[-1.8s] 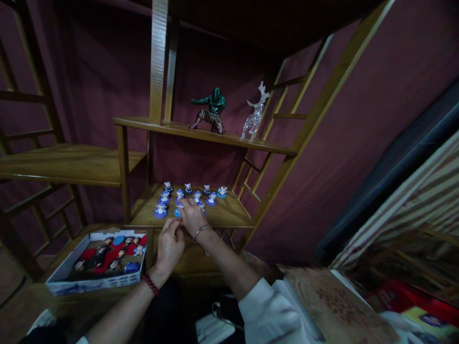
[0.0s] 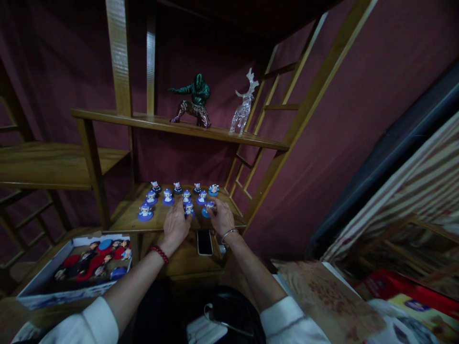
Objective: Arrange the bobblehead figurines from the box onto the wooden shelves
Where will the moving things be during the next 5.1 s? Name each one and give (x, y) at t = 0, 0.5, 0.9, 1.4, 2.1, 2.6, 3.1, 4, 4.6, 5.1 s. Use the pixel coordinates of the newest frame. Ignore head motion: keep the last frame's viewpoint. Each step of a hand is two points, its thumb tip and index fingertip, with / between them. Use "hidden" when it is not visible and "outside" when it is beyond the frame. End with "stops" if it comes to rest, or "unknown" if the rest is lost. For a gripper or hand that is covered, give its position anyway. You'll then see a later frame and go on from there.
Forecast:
white cat figurine on purple base: (189, 209) (187, 209) (179, 209) (173, 209) stops
left hand: (188, 213)/(185, 199) (185, 212)/(183, 199) (175, 213)/(173, 197) (170, 213)/(169, 197) (170, 213)/(168, 197) (166, 224)/(167, 208) (166, 229)/(170, 217) (165, 233)/(168, 217) (167, 235)/(166, 216) (159, 241)/(164, 223)

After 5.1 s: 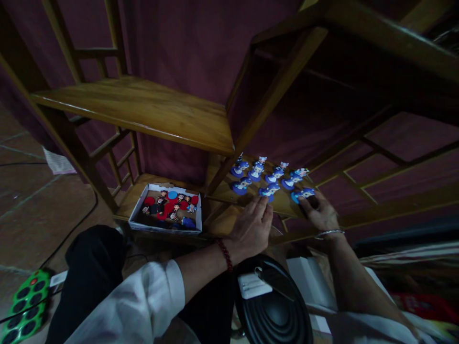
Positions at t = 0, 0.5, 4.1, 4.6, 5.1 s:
round purple figurine base: (189, 223) (189, 223) (189, 223) (180, 216) (183, 211)
left hand: (268, 226)/(272, 208) (210, 229)/(219, 228) unknown
right hand: (299, 197)/(302, 190) (302, 198)/(309, 188) (186, 220)/(182, 215) (186, 220)/(183, 215) unknown

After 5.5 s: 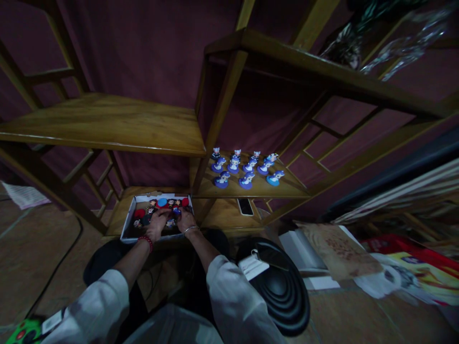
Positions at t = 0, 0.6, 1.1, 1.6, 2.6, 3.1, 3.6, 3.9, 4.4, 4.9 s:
small white figurine with dark head: hidden (169, 221) (170, 219) (174, 216) (177, 216) stops
round light-blue figurine base: (162, 202) (162, 202) (162, 202) (162, 202) (162, 202) hidden hidden hidden hidden (164, 215)
round purple figurine base: (176, 211) (168, 225) (169, 222) (171, 217) (171, 216) (171, 216) (171, 216) (171, 216) (171, 216) hidden
left hand: (171, 212)/(171, 211) (166, 213)/(165, 211) (164, 212)/(164, 210) (170, 215)/(170, 212) (164, 211)/(164, 208) (167, 207)/(168, 205) (166, 208)/(167, 204) (162, 209)/(165, 203) (167, 212)/(167, 209) (163, 217)/(164, 208)

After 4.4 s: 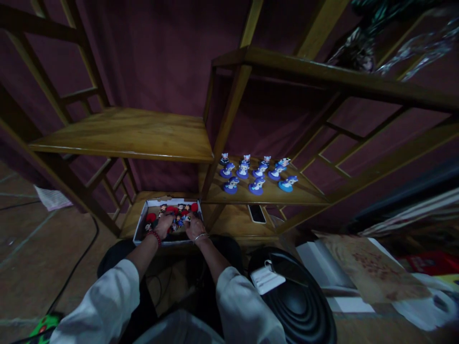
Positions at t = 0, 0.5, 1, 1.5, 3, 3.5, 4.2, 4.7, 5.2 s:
left hand: (176, 218)/(176, 214) (172, 222)/(173, 213) (172, 226)/(173, 214) (175, 227)/(175, 216) (175, 225)/(175, 215) (174, 221)/(175, 216) stops

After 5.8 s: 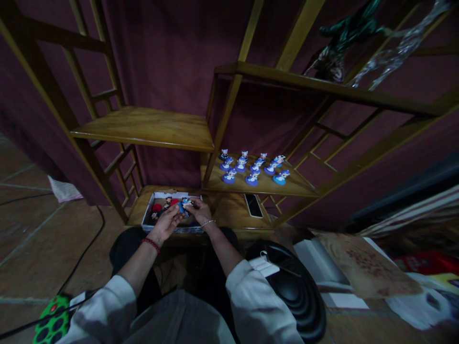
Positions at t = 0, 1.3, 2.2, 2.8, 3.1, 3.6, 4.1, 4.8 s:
small white figurine with dark head: (186, 204) (188, 206) (189, 205) (187, 210) (190, 217) (193, 218) (217, 220) (222, 217)
round light-blue figurine base: (181, 207) (182, 209) (184, 209) (183, 214) (186, 221) (188, 224) (214, 226) (217, 225)
left hand: (180, 207)/(179, 206) (182, 211)/(182, 204) (187, 211)/(185, 204) (184, 214)/(183, 210) (186, 220)/(186, 217) (188, 226)/(188, 221) (216, 229)/(215, 224) (219, 229)/(216, 223)
right hand: (185, 206)/(187, 201) (186, 209)/(184, 201) (189, 208)/(189, 203) (186, 212)/(185, 205) (189, 219)/(188, 212) (191, 222)/(189, 214) (217, 224)/(214, 215) (223, 223)/(218, 213)

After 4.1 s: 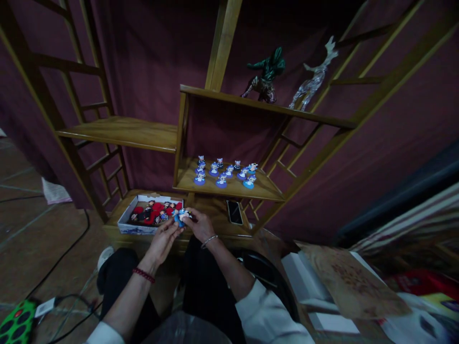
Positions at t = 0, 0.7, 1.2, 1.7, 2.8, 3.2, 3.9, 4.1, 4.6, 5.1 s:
left hand: (181, 222)/(180, 218) (181, 221)/(180, 217) (174, 217)/(178, 217) (170, 215)/(172, 215) (171, 214)/(173, 217) (171, 214)/(173, 216) (171, 217)/(174, 219) (173, 218)/(174, 217) (174, 221)/(175, 221) (179, 222)/(177, 218)
right hand: (183, 219)/(183, 211) (187, 217)/(185, 209) (184, 217)/(183, 208) (178, 214)/(177, 206) (178, 214)/(177, 206) (178, 214)/(177, 207) (176, 216)/(175, 210) (175, 216)/(173, 210) (176, 219)/(172, 213) (178, 217)/(177, 218)

